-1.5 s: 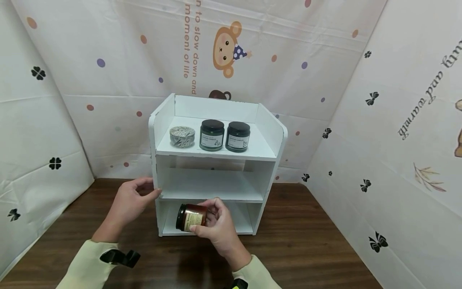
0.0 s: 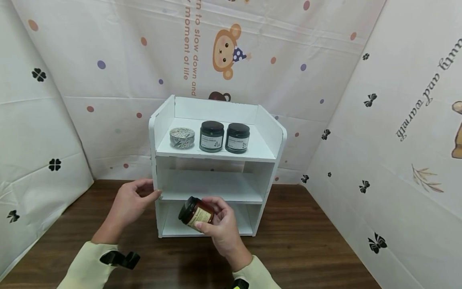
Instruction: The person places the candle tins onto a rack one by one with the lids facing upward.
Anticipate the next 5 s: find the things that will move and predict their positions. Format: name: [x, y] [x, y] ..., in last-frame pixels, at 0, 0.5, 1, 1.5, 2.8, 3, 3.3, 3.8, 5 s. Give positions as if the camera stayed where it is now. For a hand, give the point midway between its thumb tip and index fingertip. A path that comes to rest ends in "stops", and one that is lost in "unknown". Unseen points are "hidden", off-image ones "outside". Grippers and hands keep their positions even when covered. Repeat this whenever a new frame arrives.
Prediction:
amber glass candle jar with black lid: [196, 214] [197, 213] [197, 213] [199, 212] [206, 208] [207, 208] [210, 209] [217, 210] [222, 210]
right hand: [198, 214] [197, 214] [196, 214] [199, 213] [205, 211] [206, 211] [208, 211] [216, 211] [222, 213]

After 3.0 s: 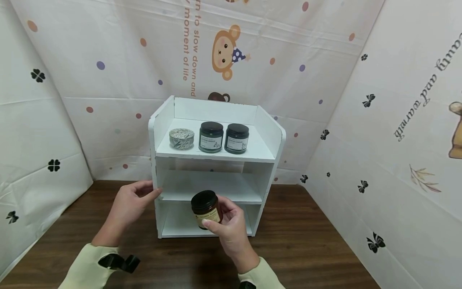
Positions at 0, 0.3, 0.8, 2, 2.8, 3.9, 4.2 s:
amber glass candle jar with black lid: [206, 209] [209, 209] [217, 210] [222, 211] [224, 210] [230, 202] [232, 199]
right hand: [205, 211] [208, 211] [215, 211] [221, 213] [224, 211] [229, 203] [233, 201]

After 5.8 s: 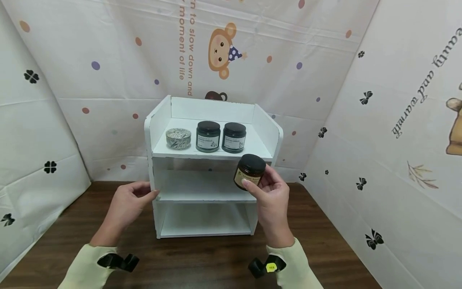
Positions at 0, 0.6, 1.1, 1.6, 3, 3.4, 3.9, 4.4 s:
amber glass candle jar with black lid: [250, 173] [256, 162] [259, 155] [258, 150] [256, 143] [255, 143] [256, 141] hidden
right hand: [252, 172] [259, 162] [261, 155] [261, 149] [258, 143] stops

